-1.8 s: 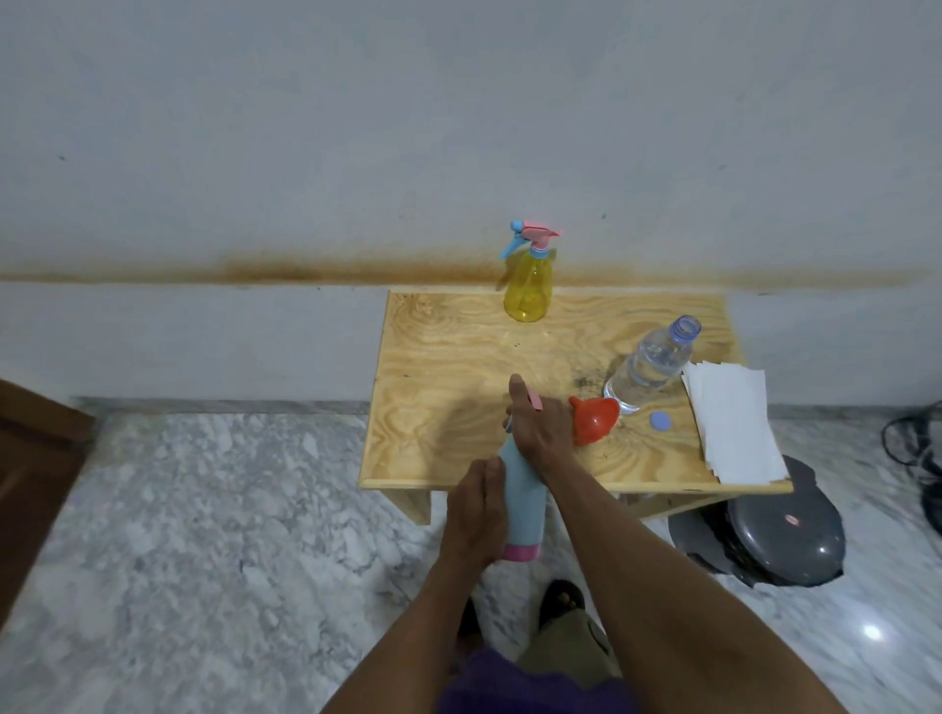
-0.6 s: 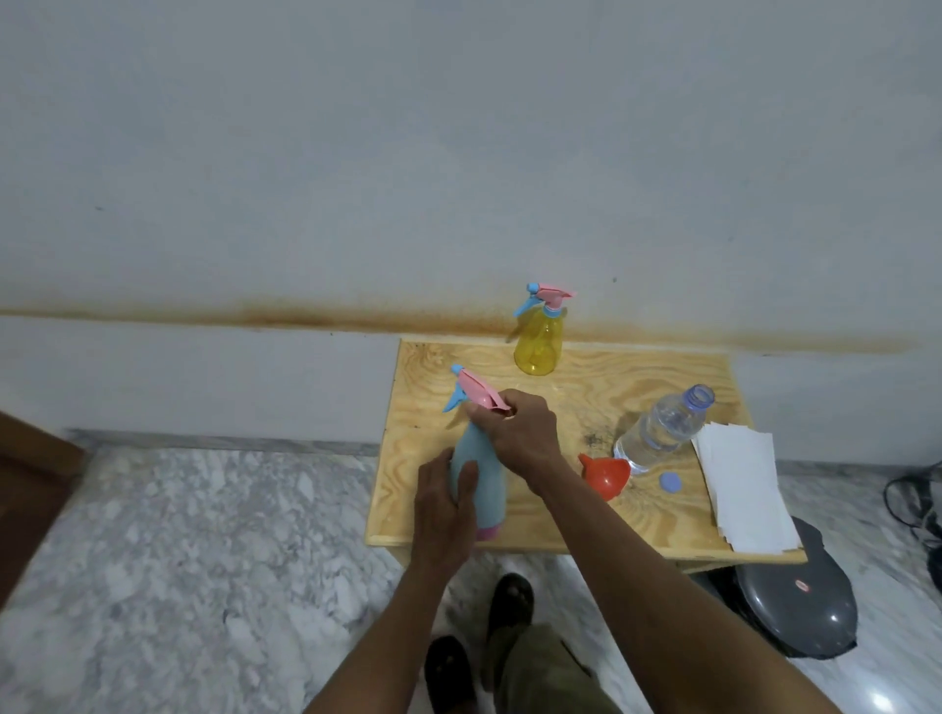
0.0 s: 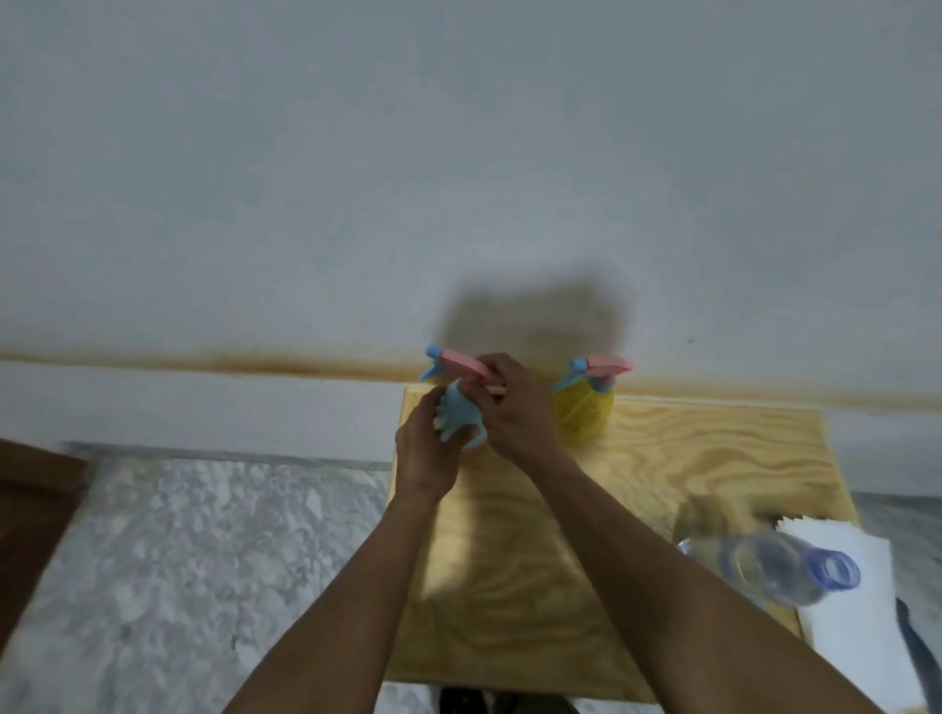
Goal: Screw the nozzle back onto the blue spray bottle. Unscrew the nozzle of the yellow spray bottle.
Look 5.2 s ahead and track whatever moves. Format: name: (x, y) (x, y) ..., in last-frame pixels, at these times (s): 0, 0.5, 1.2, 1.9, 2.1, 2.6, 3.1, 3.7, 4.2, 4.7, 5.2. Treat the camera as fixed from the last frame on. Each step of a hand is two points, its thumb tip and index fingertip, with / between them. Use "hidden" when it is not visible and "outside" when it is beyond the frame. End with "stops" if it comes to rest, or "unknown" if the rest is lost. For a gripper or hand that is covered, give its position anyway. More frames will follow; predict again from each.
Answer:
yellow spray bottle: (584, 412) (584, 412) (584, 412) (583, 419) (599, 449) (613, 677) outside outside outside outside outside
pink and blue spray nozzle with tube: (602, 369) (602, 369) (602, 369) (602, 369) (625, 370) (659, 572) outside outside outside outside outside
left hand: (472, 430)/(444, 394) (465, 409)/(450, 381) (531, 488)/(499, 455) (599, 428)/(581, 388) (620, 452)/(577, 412) (641, 695)/(569, 602) outside outside outside outside outside/(490, 708)
right hand: (467, 385)/(472, 370) (467, 375)/(471, 359) (604, 429)/(627, 399) (601, 389)/(617, 374) (617, 395)/(621, 393) (628, 585)/(639, 575) outside outside outside outside/(630, 692) (791, 609)/(758, 576)

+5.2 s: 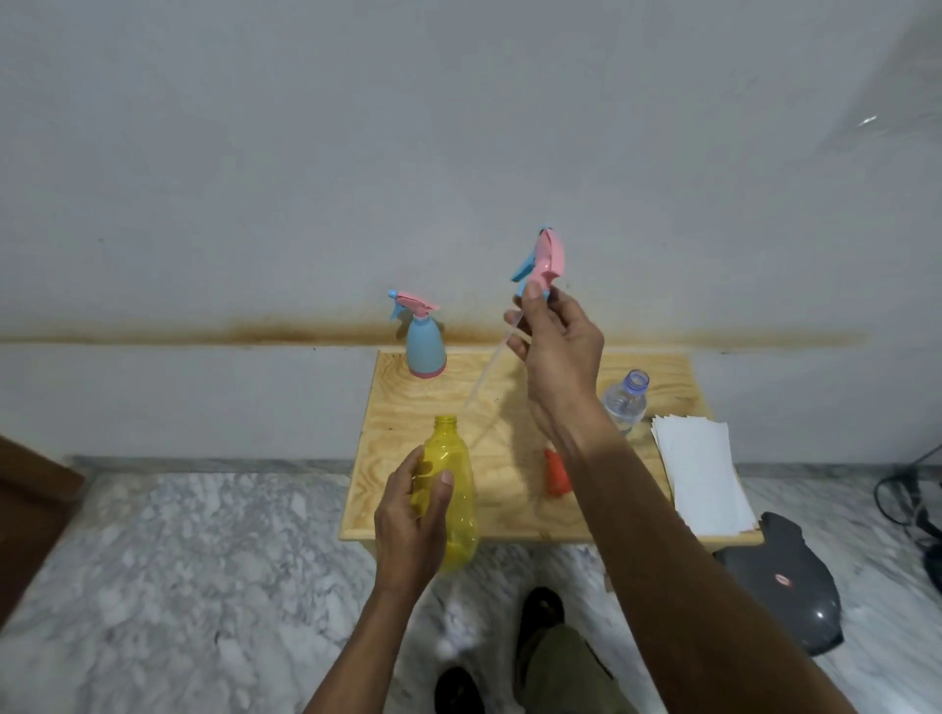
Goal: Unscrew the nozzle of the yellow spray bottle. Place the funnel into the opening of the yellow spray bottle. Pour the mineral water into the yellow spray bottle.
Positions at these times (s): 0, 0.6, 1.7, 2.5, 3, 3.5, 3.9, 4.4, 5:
yellow spray bottle: (447, 492) (431, 448) (448, 464) (448, 465) (450, 466) (449, 472) (457, 473) stops
pink and blue spray nozzle with tube: (545, 261) (502, 412) (500, 433) stops
red funnel: (556, 473) (556, 473) (563, 462) (537, 414) (459, 413) (449, 426) stops
clear plastic water bottle: (624, 403) (624, 403) (624, 403) (624, 403) (624, 403) (624, 403) (624, 403) (624, 403) (600, 414)
left hand: (445, 471)/(421, 444) (438, 431)/(405, 418) (463, 464)/(438, 429) (460, 451)/(438, 429) (467, 450)/(453, 428) (472, 466)/(437, 425) (474, 443)/(423, 391) stops
right hand: (528, 288)/(524, 290) (485, 430)/(504, 429) (543, 446)/(563, 449) (538, 429)/(541, 430) (482, 439)/(472, 426) (484, 454)/(465, 438) (487, 441)/(475, 425) (589, 409)/(658, 394) (572, 411)/(617, 385)

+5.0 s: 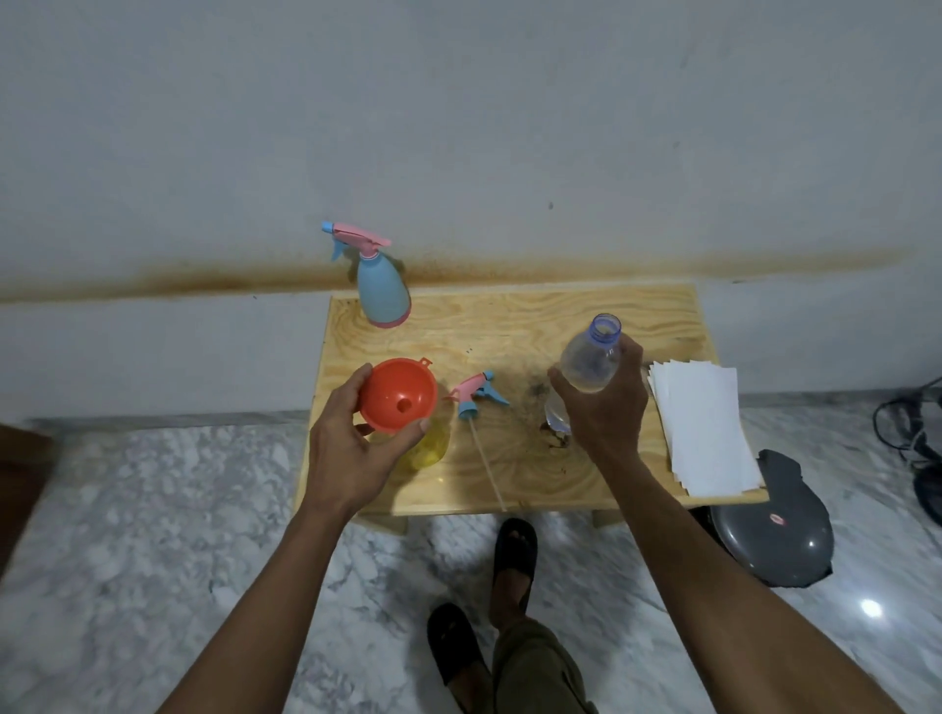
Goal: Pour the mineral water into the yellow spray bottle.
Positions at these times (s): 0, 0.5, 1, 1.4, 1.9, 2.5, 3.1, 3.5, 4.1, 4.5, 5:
red funnel: (397, 395) (399, 391) (396, 393) (398, 392) (397, 393) (397, 394) (396, 392) (396, 392) (397, 392) (392, 394) (545, 420)
clear plastic water bottle: (584, 371) (494, 382) (507, 391) (523, 387) (528, 382) (536, 382) (527, 391) (514, 396) (605, 382) (606, 381) (612, 379)
left hand: (423, 424)/(367, 363) (419, 419)/(367, 355) (420, 424)/(371, 356) (419, 424)/(368, 357) (421, 423)/(366, 356) (423, 422)/(366, 357) (424, 424)/(367, 358) (421, 423)/(365, 357) (421, 425)/(365, 358) (421, 426)/(364, 359) (555, 461)/(536, 378)
right hand: (551, 370)/(607, 335) (479, 416)/(471, 340) (500, 422)/(460, 354) (505, 417)/(464, 345) (512, 416)/(469, 345) (517, 414)/(474, 344) (502, 422)/(462, 350) (479, 412)/(494, 342) (588, 376)/(630, 353) (588, 383)/(632, 355) (590, 385)/(632, 351)

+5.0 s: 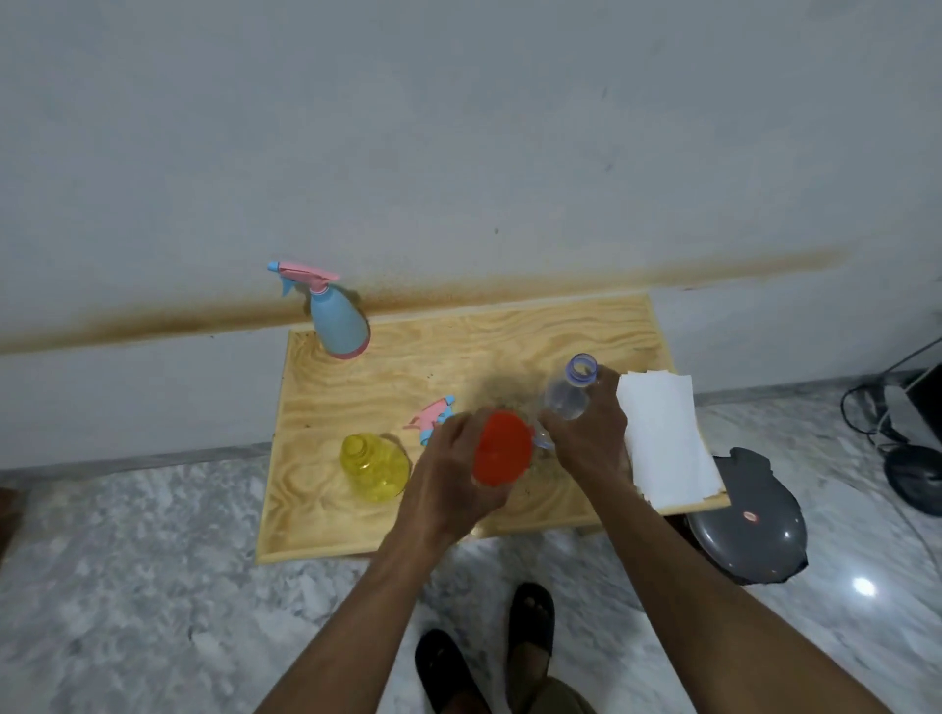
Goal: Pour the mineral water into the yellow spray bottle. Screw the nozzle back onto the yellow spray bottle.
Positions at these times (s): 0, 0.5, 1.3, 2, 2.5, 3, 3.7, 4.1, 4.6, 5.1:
yellow spray bottle: (374, 467) (374, 467) (374, 467) (373, 470) (344, 450) (387, 471) (334, 440) (357, 404) (374, 388) (362, 372)
pink and blue spray nozzle with tube: (433, 417) (433, 417) (434, 419) (444, 418) (454, 325) outside outside (363, 177) (371, 172) (394, 150)
left hand: (509, 489)/(487, 406) (512, 487)/(506, 422) (387, 492)/(332, 481) (384, 474)/(344, 437) (336, 446)/(313, 410) (399, 483)/(324, 415) (334, 450)/(252, 371) (351, 397)/(270, 315) (376, 369)/(306, 289) (359, 340)/(291, 264)
right hand: (544, 408)/(582, 372) (540, 411)/(575, 372) (430, 436)/(436, 432) (417, 425)/(431, 424) (417, 334)/(429, 333) (527, 41)/(563, 24) outside (307, 263)/(322, 233) (327, 246)/(336, 232) (306, 223)/(332, 223)

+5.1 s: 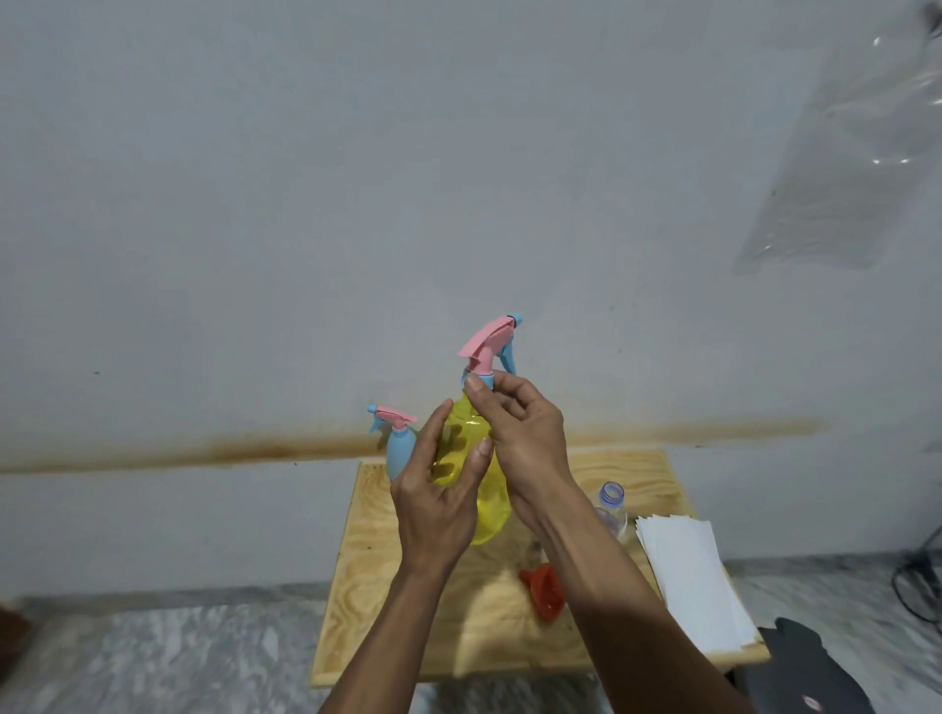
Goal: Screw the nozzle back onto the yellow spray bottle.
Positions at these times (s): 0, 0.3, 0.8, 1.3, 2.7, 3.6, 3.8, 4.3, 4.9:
yellow spray bottle: (473, 471) (469, 466) (470, 471) (465, 470) (514, 688) outside outside outside outside
pink and blue spray nozzle with tube: (490, 343) (487, 337) (473, 349) (449, 338) (511, 539) (492, 601) (485, 603) (471, 614) (516, 610)
left hand: (485, 445)/(451, 402) (475, 437)/(445, 397) (467, 435)/(441, 398) (464, 434)/(439, 395) (493, 623)/(499, 660) (459, 684)/outside (453, 688)/outside (445, 703)/outside (479, 696)/outside
right hand: (468, 382)/(472, 382) (470, 376)/(465, 376) (464, 383)/(464, 378) (458, 374)/(458, 377) (490, 523)/(485, 554) (480, 587)/(477, 632) (469, 591)/(468, 634) (458, 602)/(459, 636) (499, 593)/(494, 629)

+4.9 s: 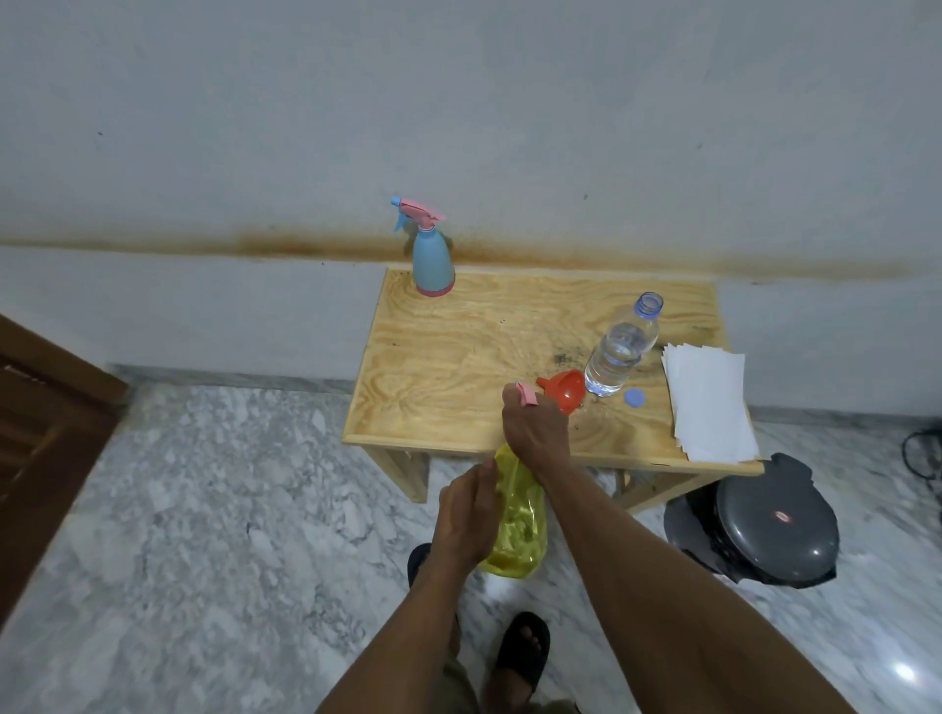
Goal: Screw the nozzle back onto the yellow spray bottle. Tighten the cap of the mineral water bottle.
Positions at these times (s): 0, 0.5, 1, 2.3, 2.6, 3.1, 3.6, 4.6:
yellow spray bottle: (517, 517) (512, 473) (510, 319) (504, 253) (503, 261) (515, 264) stops
pink and blue spray nozzle with tube: (527, 395) (517, 366) (513, 245) (511, 214) (509, 224) (514, 210) stops
small blue bottle cap: (634, 397) (634, 397) (634, 397) (634, 397) (634, 397) (634, 397) (638, 397) (651, 301)
left hand: (484, 458)/(499, 490) (481, 427)/(487, 465) (519, 314)/(497, 289) (511, 263)/(497, 252) (510, 271)/(486, 252) (602, 316)/(586, 279) (657, 329)/(636, 298) (662, 325)/(632, 301)
right hand: (513, 382)/(504, 412) (493, 373)/(515, 389) (504, 263)/(515, 259) (509, 230)/(522, 216) (515, 228)/(540, 199) (722, 235)/(722, 221) (638, 402)/(642, 394) (660, 307)/(655, 286)

